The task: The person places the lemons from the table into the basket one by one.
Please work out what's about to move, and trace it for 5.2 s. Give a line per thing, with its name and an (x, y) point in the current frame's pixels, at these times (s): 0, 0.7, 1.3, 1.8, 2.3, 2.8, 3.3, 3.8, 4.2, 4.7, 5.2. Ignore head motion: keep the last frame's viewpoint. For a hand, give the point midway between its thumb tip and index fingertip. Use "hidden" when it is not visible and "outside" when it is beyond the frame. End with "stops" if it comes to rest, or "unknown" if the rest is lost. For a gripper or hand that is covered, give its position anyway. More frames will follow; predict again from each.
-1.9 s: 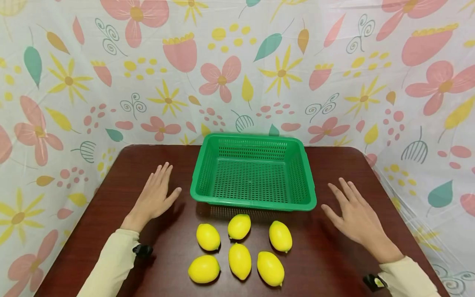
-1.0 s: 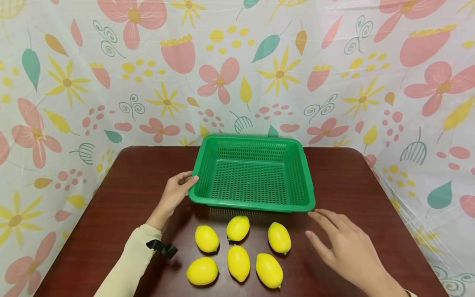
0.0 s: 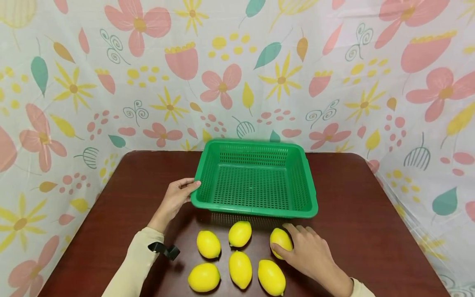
yellow lemon: (281, 243) (288, 242) (303, 211) (287, 168) (277, 166) (277, 169) (278, 170) (281, 168) stops
right hand: (285, 236) (291, 236) (303, 205) (290, 165) (281, 163) (280, 167) (281, 166) (295, 175) (301, 208) (280, 256) (274, 268)

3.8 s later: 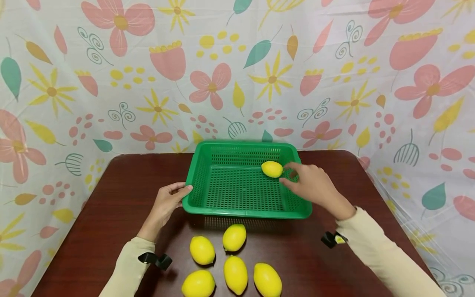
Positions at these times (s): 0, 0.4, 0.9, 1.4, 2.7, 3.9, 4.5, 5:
yellow lemon: (268, 280) (268, 280) (268, 280) (268, 280) (275, 268) (272, 184) (257, 168) (252, 166)
right hand: (289, 176) (295, 209) (276, 259) (270, 271) (274, 267) (273, 179) (261, 167) (255, 165)

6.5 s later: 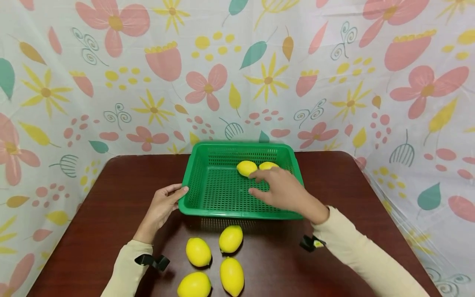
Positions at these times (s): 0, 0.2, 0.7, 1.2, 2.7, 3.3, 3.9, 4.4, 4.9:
yellow lemon: (232, 276) (232, 276) (232, 276) (232, 276) (234, 274) (236, 270) (241, 234) (237, 192) (231, 172)
right hand: (256, 187) (251, 210) (239, 256) (233, 272) (235, 272) (236, 269) (243, 231) (239, 190) (233, 172)

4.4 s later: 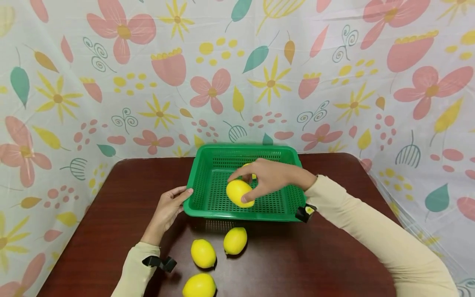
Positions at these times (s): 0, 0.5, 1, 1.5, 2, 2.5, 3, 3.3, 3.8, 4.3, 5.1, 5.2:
yellow lemon: (240, 193) (235, 174) (230, 171) stops
right hand: (243, 192) (237, 174) (232, 172) (233, 172) (233, 173) (235, 167) (237, 183) (239, 208) (241, 243) stops

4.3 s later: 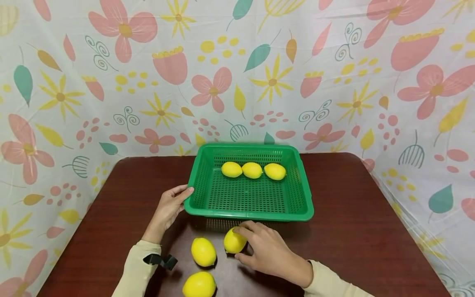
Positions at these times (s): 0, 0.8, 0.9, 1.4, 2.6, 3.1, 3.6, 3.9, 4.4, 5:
yellow lemon: (235, 240) (234, 240) (234, 240) (236, 242) (249, 227) (260, 197) (261, 181) stops
right hand: (241, 244) (239, 242) (238, 243) (239, 244) (251, 228) (261, 200) (265, 184) (265, 183) (268, 184) (266, 186)

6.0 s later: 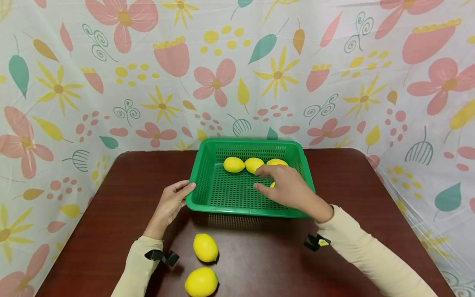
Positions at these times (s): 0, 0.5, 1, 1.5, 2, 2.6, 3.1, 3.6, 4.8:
yellow lemon: (206, 247) (206, 247) (206, 247) (206, 247) (205, 246) (205, 247) (213, 247) (231, 228) (250, 172)
right hand: (262, 182) (243, 212) (219, 246) (212, 244) (206, 247) (207, 247) (213, 248) (232, 228) (252, 172)

